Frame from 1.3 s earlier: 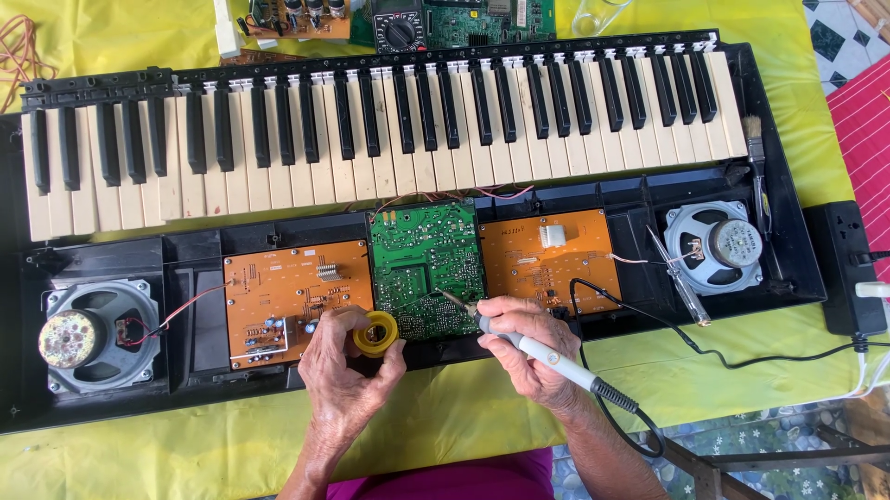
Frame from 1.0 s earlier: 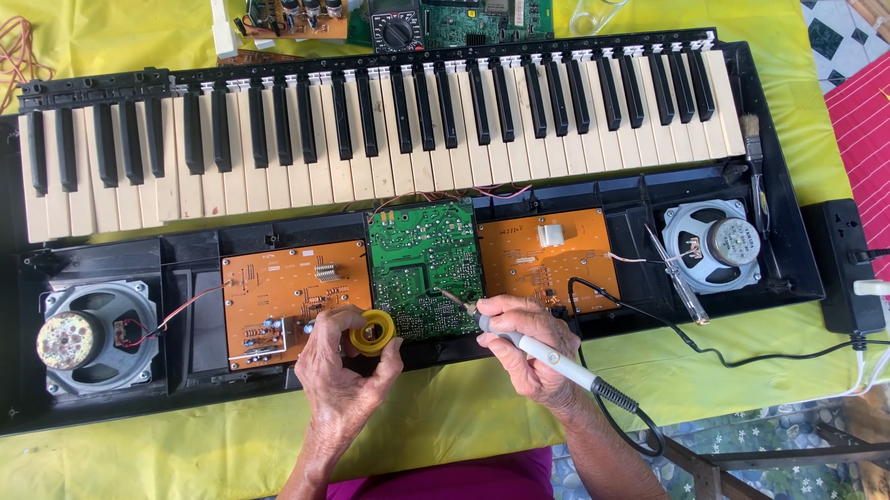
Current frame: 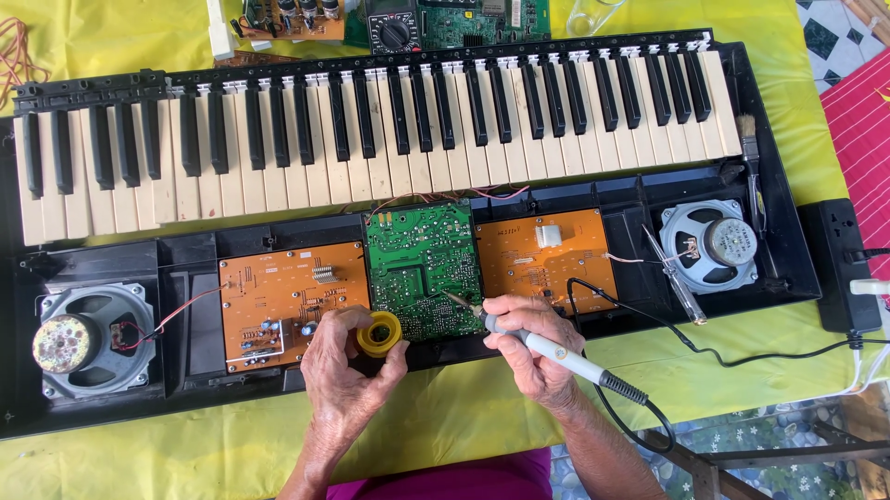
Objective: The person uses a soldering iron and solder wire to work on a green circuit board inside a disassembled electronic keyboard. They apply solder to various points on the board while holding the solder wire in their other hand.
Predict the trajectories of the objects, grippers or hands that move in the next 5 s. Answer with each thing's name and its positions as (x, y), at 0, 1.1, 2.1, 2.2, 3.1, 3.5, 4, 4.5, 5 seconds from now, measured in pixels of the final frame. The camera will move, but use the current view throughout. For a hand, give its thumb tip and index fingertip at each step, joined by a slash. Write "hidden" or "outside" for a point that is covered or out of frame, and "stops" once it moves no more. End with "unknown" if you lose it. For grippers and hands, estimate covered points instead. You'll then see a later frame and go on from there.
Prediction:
left hand: (401, 344)/(371, 322) (404, 344)/(375, 321) (410, 341)/(379, 322) (408, 340)/(378, 321) (409, 341)/(379, 322) (408, 342)/(378, 321) (405, 338)/(373, 320) (403, 336)/(373, 323) (407, 327)/(378, 312)

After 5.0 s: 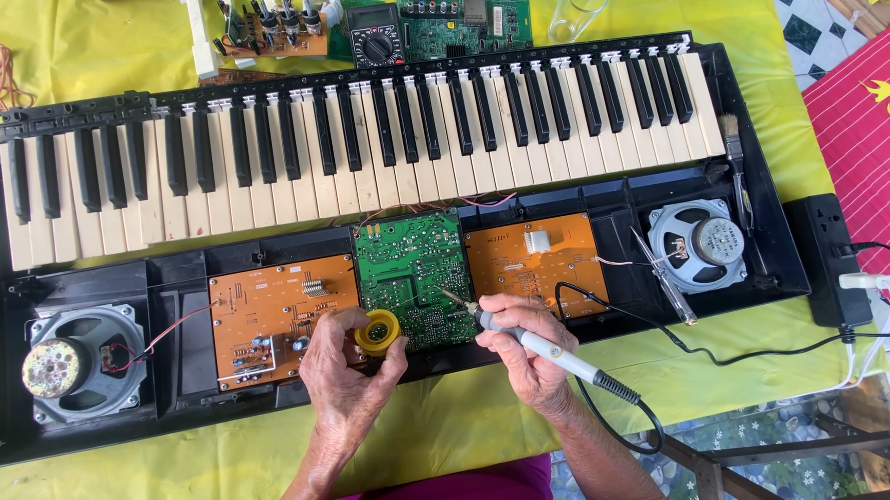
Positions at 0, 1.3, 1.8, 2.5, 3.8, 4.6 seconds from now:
left hand: (398, 339)/(367, 325) (395, 346)/(360, 329) (407, 337)/(376, 319) (403, 332)/(372, 318) (410, 326)/(376, 307) (407, 326)/(374, 307)
right hand: (500, 335)/(499, 320) (510, 333)/(505, 319) (509, 332)/(506, 314) (509, 328)/(504, 311) (516, 322)/(513, 305) (507, 322)/(503, 305)

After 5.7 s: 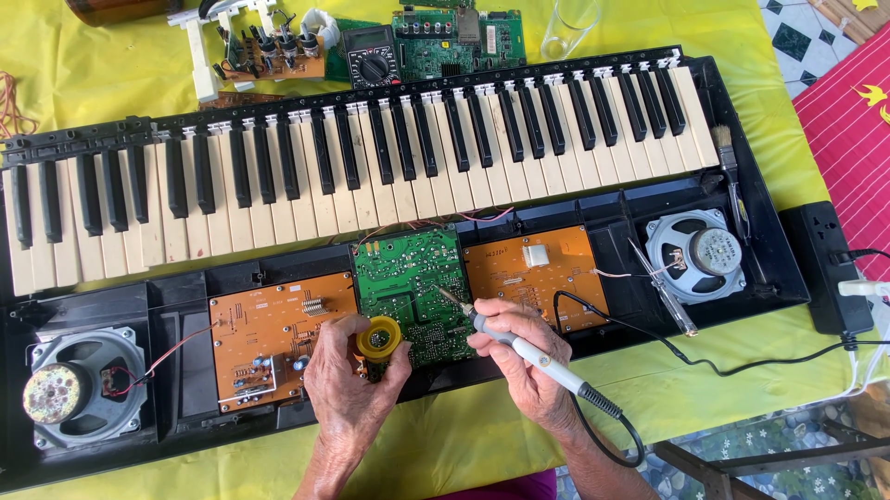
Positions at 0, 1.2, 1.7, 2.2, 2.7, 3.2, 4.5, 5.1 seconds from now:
white and grey soldering iron: (527, 350) (522, 355) (516, 357) (511, 358) (511, 355) (511, 355) (503, 360) (493, 362)
yellow solder wire spool: (378, 337) (371, 343) (365, 349) (364, 350) (368, 338) (367, 339) (360, 328) (355, 336)
left hand: (401, 345)/(367, 329) (397, 350)/(361, 336) (392, 355)/(354, 341) (391, 359)/(353, 343) (394, 345)/(357, 334) (394, 346)/(356, 333) (388, 333)/(347, 321) (381, 343)/(345, 332)
right hand: (499, 345)/(494, 329) (490, 349)/(486, 333) (478, 348)/(480, 335) (479, 354)/(475, 338) (485, 356)/(476, 334) (486, 354)/(479, 335) (477, 363)/(464, 333) (463, 369)/(449, 335)

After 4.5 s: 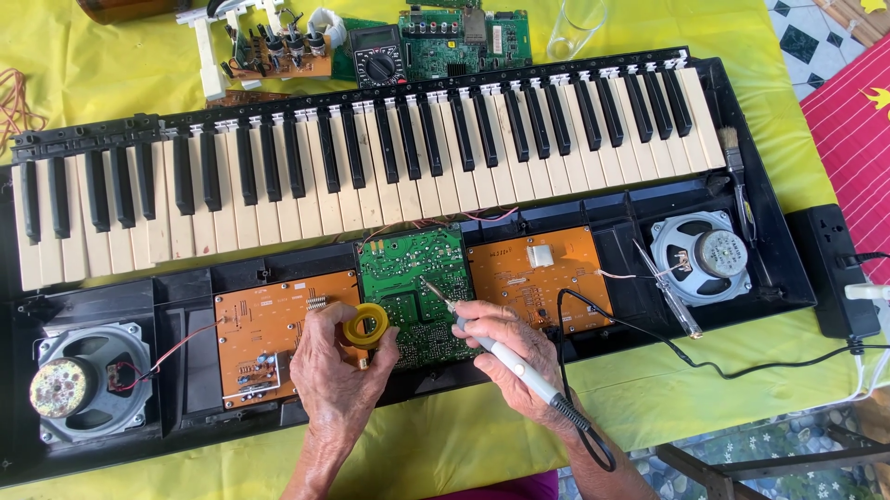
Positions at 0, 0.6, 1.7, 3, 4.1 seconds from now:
white and grey soldering iron: (508, 358) (498, 360) (515, 353) (381, 373) (303, 396)
yellow solder wire spool: (364, 325) (359, 333) (164, 349) (302, 57) (458, 166)
left hand: (392, 330)/(352, 319) (385, 340)/(350, 330) (197, 364)/(146, 320) (276, 30)/(286, 30) (483, 181)/(449, 142)
right hand: (482, 361)/(468, 331) (468, 366)/(453, 333) (478, 339)/(484, 332) (367, 354)/(357, 362) (306, 413)/(284, 406)

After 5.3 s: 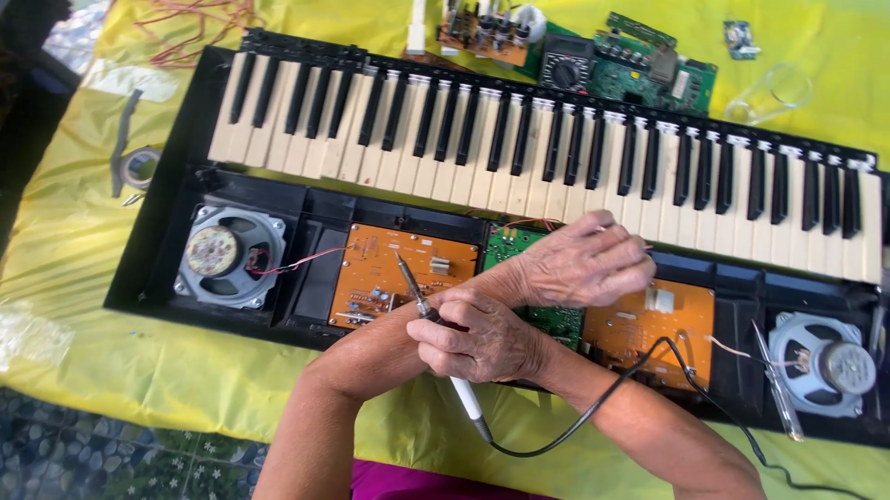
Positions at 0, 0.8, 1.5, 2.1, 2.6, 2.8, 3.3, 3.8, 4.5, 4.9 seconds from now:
white and grey soldering iron: (442, 344) (681, 202) (591, 254) (603, 261) (613, 269) (612, 268) (609, 270) (611, 274) (596, 269) (596, 286)
yellow solder wire spool: hidden (481, 211) (476, 213) (466, 187) (462, 230) (461, 235) (457, 237) (448, 240) (446, 247) (447, 247)
left hand: (638, 271)/(646, 267) (498, 233)/(494, 194) (493, 231)/(492, 205) (476, 212)/(488, 181) (470, 268)/(479, 223) (471, 274)/(479, 231) (466, 277)/(470, 232) (445, 284)/(451, 238) (445, 284)/(442, 244) (449, 282)/(443, 242)
right hand: (421, 357)/(425, 346) (639, 200)/(624, 207) (539, 231)/(548, 239) (555, 221)/(565, 243) (564, 227)/(570, 249) (564, 227)/(569, 248) (557, 225)/(562, 247) (543, 230)/(546, 251) (542, 229)/(543, 247) (535, 241)/(538, 255)

